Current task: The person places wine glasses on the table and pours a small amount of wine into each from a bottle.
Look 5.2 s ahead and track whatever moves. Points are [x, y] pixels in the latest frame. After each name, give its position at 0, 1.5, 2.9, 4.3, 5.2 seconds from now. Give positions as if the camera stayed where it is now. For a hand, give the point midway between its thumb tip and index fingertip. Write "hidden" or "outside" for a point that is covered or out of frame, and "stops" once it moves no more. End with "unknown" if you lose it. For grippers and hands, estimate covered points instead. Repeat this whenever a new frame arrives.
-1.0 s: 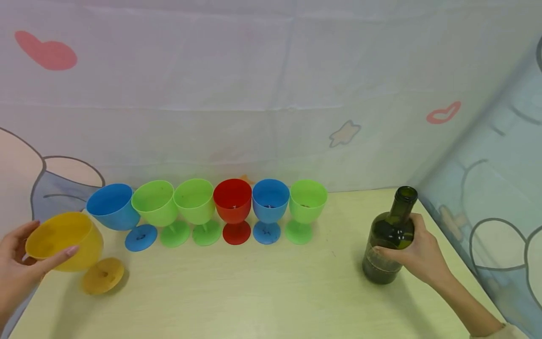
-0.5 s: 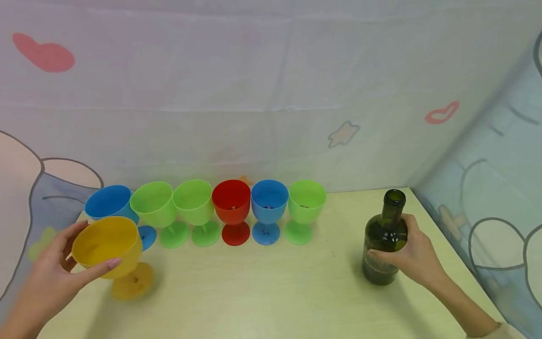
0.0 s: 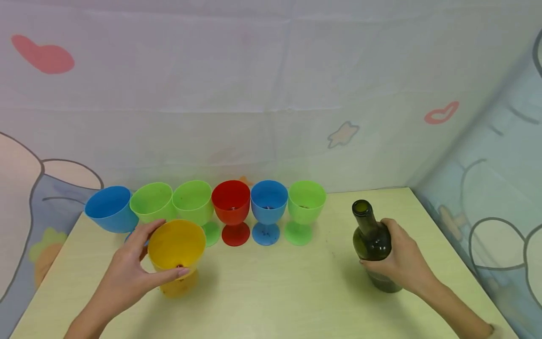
yellow plastic goblet: [177, 255] [268, 275] [268, 276] [266, 276] [234, 265]
dark green wine bottle: [375, 249] [379, 244] [383, 237] [376, 247] [354, 236]
left hand: [180, 237] [270, 266] [272, 267] [270, 266] [237, 253]
right hand: [361, 238] [339, 237] [341, 231] [341, 242] [347, 231]

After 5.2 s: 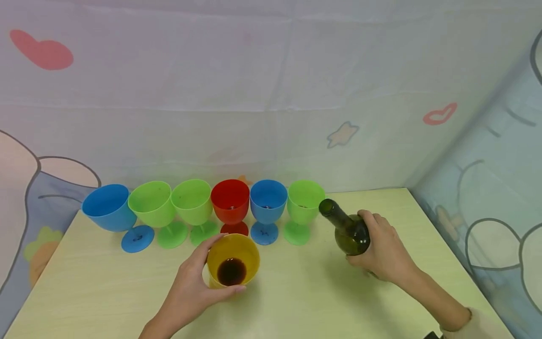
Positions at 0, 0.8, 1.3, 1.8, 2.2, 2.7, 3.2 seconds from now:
yellow plastic goblet: [233, 265] [153, 271] [110, 274] [74, 269] [68, 255] [70, 238] [72, 229]
dark green wine bottle: [353, 235] [368, 222] [365, 215] [364, 209] stops
left hand: [236, 252] [156, 253] [106, 254] [64, 249] [57, 235] [60, 222] [57, 218]
right hand: [346, 231] [361, 210] [360, 202] [359, 196] stops

